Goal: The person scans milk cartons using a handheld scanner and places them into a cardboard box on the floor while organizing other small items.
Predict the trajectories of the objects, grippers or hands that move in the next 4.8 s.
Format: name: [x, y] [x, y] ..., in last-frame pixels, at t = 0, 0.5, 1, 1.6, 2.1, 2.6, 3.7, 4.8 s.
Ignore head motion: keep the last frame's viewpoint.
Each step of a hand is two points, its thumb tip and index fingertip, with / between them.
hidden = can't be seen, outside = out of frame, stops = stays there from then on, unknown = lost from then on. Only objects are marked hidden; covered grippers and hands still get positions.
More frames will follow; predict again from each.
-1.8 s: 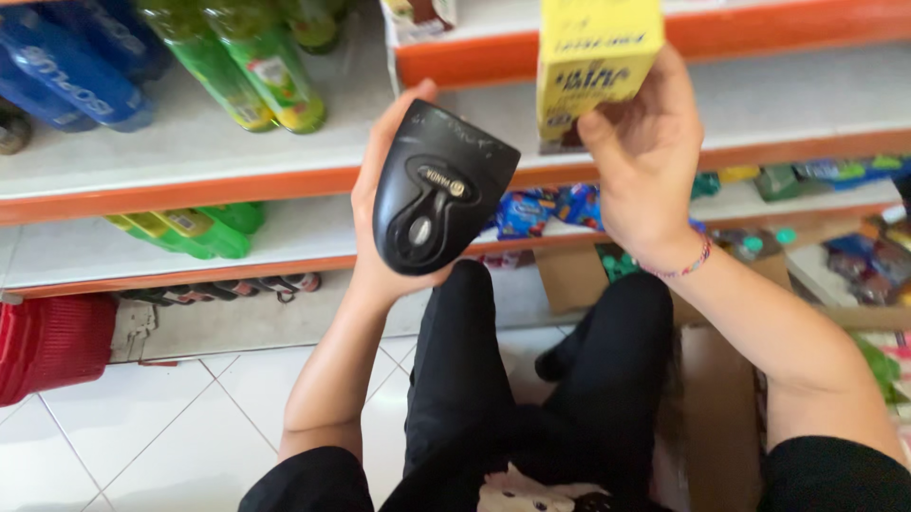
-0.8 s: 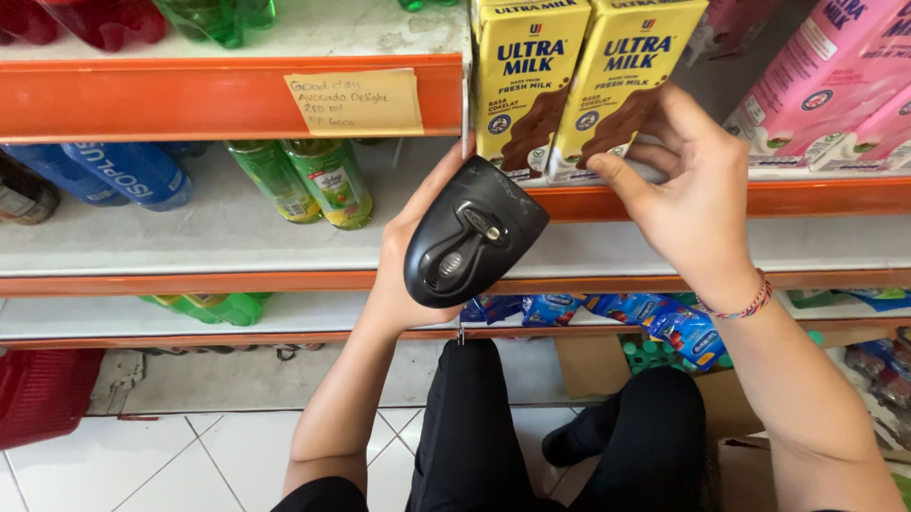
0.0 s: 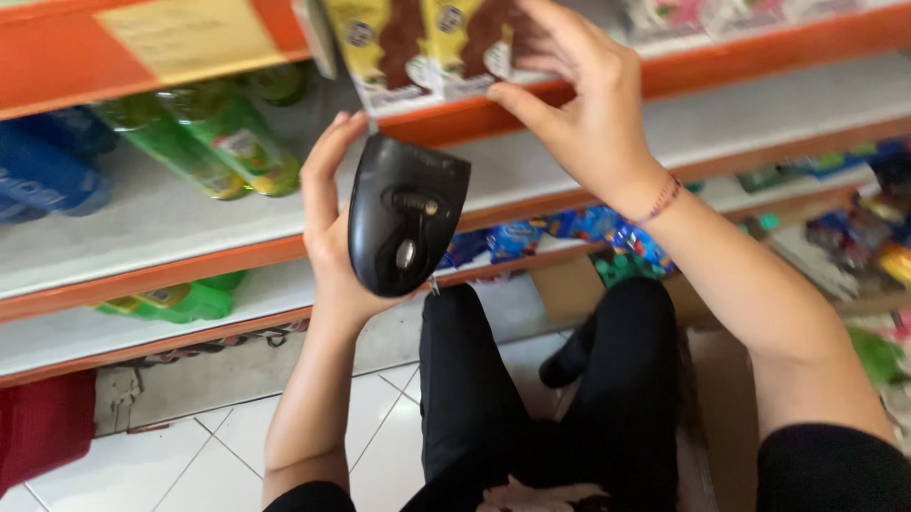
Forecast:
black handheld barcode scanner: [406, 213] [647, 311] [910, 355] outside [879, 334] [797, 285] [626, 339] [586, 163]
yellow chocolate milk carton: [473, 43] hidden hidden hidden hidden hidden hidden outside
pink strawberry milk carton: hidden outside [909, 412] outside outside outside [765, 264] outside
left hand: [435, 220]/[405, 175] [648, 332]/[670, 283] [887, 396]/[871, 387] outside/[905, 378] [852, 370]/[859, 372] [770, 341]/[810, 313] [636, 377]/[638, 343] [607, 205]/[584, 92]
right hand: [489, 82]/outside [710, 372]/[729, 330] [886, 427]/outside [816, 416]/[835, 408] [843, 432]/[868, 427] outside/[894, 334] [772, 298]/[724, 252] [620, 61]/outside

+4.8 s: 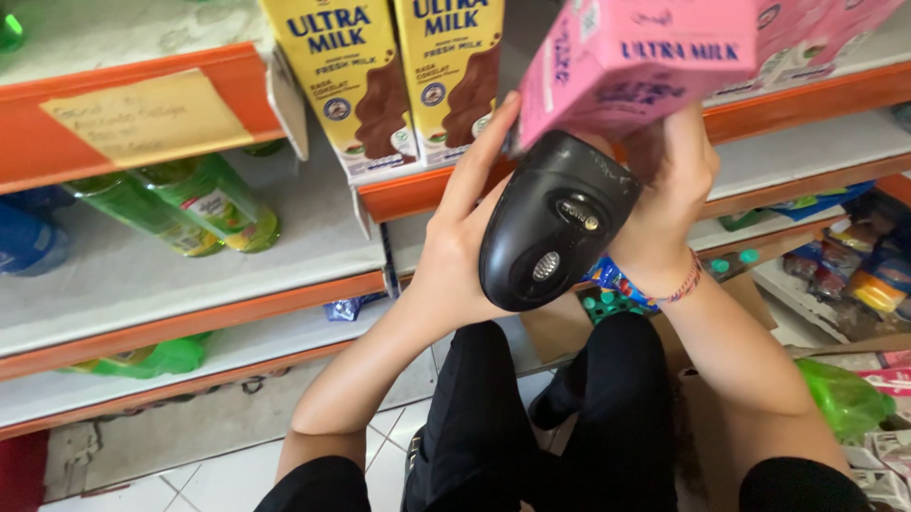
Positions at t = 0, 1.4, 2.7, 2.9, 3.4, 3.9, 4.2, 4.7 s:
black handheld barcode scanner: [555, 220] [596, 178] [675, 309] [778, 361] [903, 415] outside [870, 397] [876, 390]
pink strawberry milk carton: [626, 71] [559, 4] hidden hidden hidden hidden hidden hidden
checkered cloth: outside outside outside outside outside [864, 478] [910, 459] [910, 459]
left hand: [577, 259]/[551, 156] [598, 229]/[559, 92] [668, 302]/[693, 259] [759, 374]/[788, 327] [870, 440]/[854, 427] [891, 466]/[910, 447] [868, 437]/[870, 411] [847, 427]/[851, 410]
right hand: [585, 125]/[636, 69] [784, 47]/outside outside [896, 410]/[910, 381] outside/[810, 494] unknown

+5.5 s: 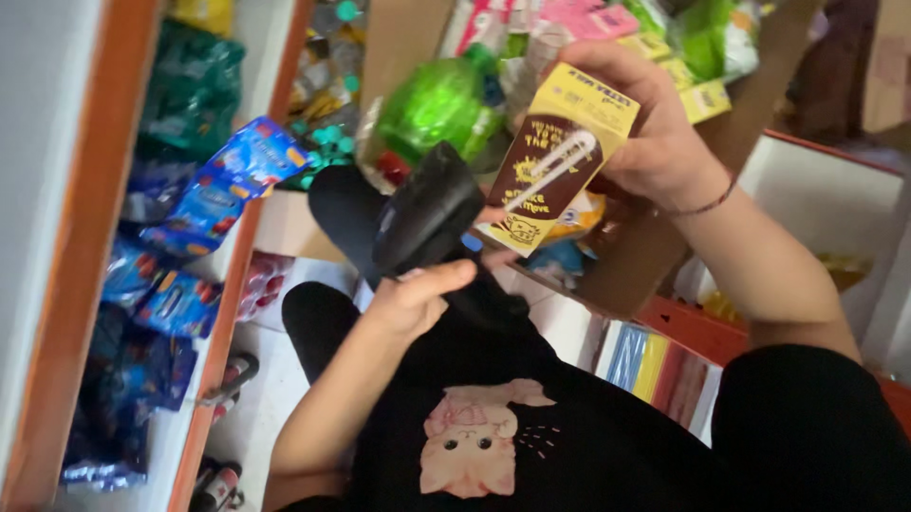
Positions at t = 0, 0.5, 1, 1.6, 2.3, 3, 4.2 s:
black handheld barcode scanner: [430, 210] [449, 295] [380, 330] [374, 341] [348, 377] outside outside
yellow chocolate milk carton: [562, 156] [395, 190] [326, 172] [304, 214] [268, 274] outside hidden
left hand: [476, 277]/[480, 203] [461, 318]/[437, 261] [394, 350]/[381, 328] [388, 362]/[370, 340] [398, 401]/[346, 359] outside outside
right hand: [603, 157]/[565, 69] [429, 207]/[408, 147] [358, 193]/[333, 139] [352, 151]/[311, 115] [349, 192]/[295, 147] [68, 423]/outside outside

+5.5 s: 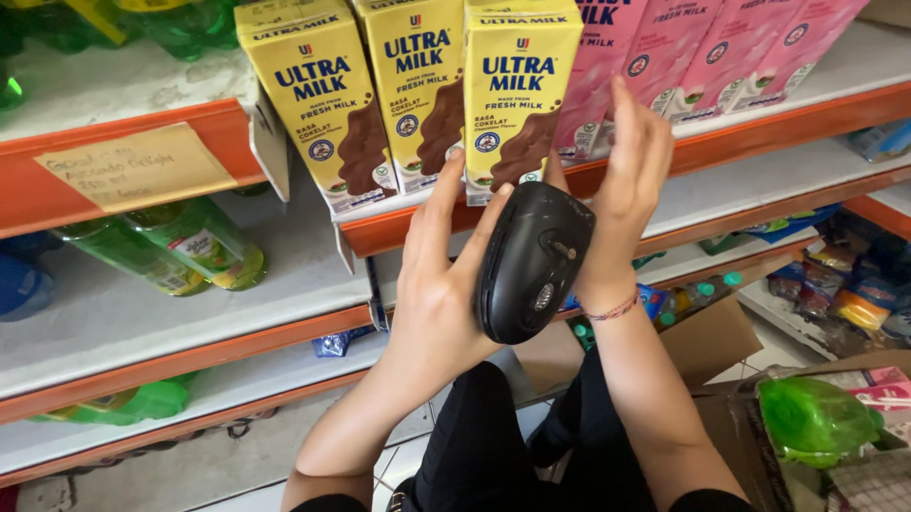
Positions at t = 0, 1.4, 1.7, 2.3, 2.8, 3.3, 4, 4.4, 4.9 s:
black handheld barcode scanner: [534, 260] [422, 270] [417, 257] [418, 257] [391, 299] [444, 304] [455, 288] stops
pink strawberry milk carton: [598, 74] [598, 74] [598, 74] [598, 74] [598, 74] [598, 74] [598, 74] [551, 87] [556, 102]
yellow chocolate milk carton: [515, 100] [520, 111] [519, 115] [525, 115] [492, 108] [453, 108] [436, 111] stops
left hand: [530, 287]/[501, 187] [441, 268]/[388, 211] [437, 271]/[373, 201] [439, 281]/[379, 195] [424, 288]/[395, 248] [462, 308]/[420, 235] [461, 301]/[423, 227] [456, 288]/[421, 227] [459, 288]/[421, 228]
right hand: [552, 146]/[615, 91] [499, 153]/[554, 109] [505, 158]/[550, 109] [514, 166]/[553, 115] [486, 172]/[512, 122] [454, 166]/[489, 118] [515, 128]/[628, 88] [506, 129]/[631, 71] [530, 141]/[658, 76]

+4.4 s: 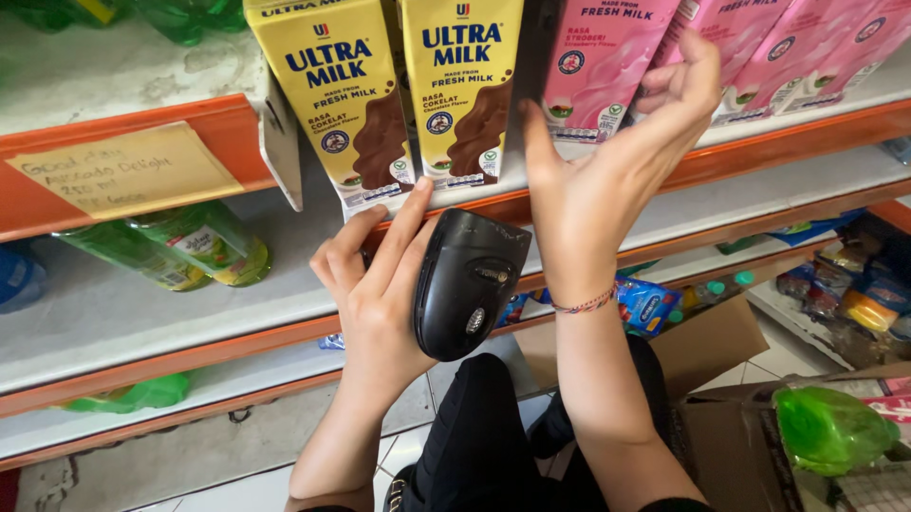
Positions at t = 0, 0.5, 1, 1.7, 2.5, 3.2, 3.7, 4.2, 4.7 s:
black handheld barcode scanner: [473, 284] [469, 281] [469, 279] [470, 310] [813, 395] outside outside outside outside
pink strawberry milk carton: [601, 68] [603, 85] [614, 91] hidden hidden hidden hidden hidden hidden
checkered cloth: hidden hidden hidden [895, 470] [895, 470] outside outside outside outside
orange cracker packet: hidden hidden hidden outside [782, 490] outside outside stops
left hand: [471, 283]/[437, 218] [474, 283]/[438, 219] [467, 276]/[439, 216] [468, 263]/[461, 254] [789, 415]/[812, 391] [882, 486]/outside outside outside [851, 469]/[881, 455]
right hand: [530, 116]/[676, 55] [555, 129]/[707, 61] [575, 132]/[756, 78] [603, 176]/[709, 144] outside/[801, 455] outside outside outside outside

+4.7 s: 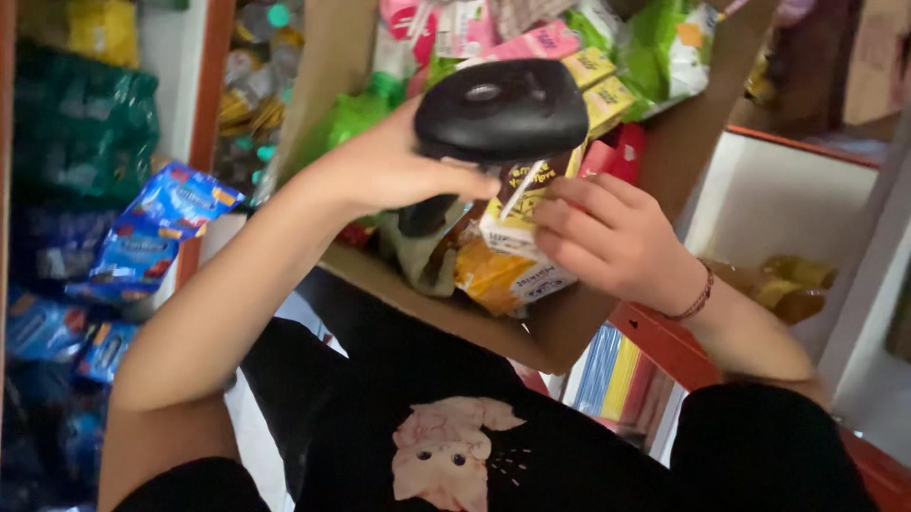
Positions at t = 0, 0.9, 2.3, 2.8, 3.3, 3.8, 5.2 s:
black handheld barcode scanner: [501, 111] [177, 454] outside outside outside outside [320, 221]
yellow chocolate milk carton: [530, 199] outside outside outside outside hidden hidden
left hand: [488, 194]/[504, 144] [238, 497]/[236, 416] outside outside outside outside [336, 276]/[284, 223]
right hand: [543, 231]/[542, 227] [295, 364]/[274, 361] outside outside outside outside [418, 195]/[377, 145]

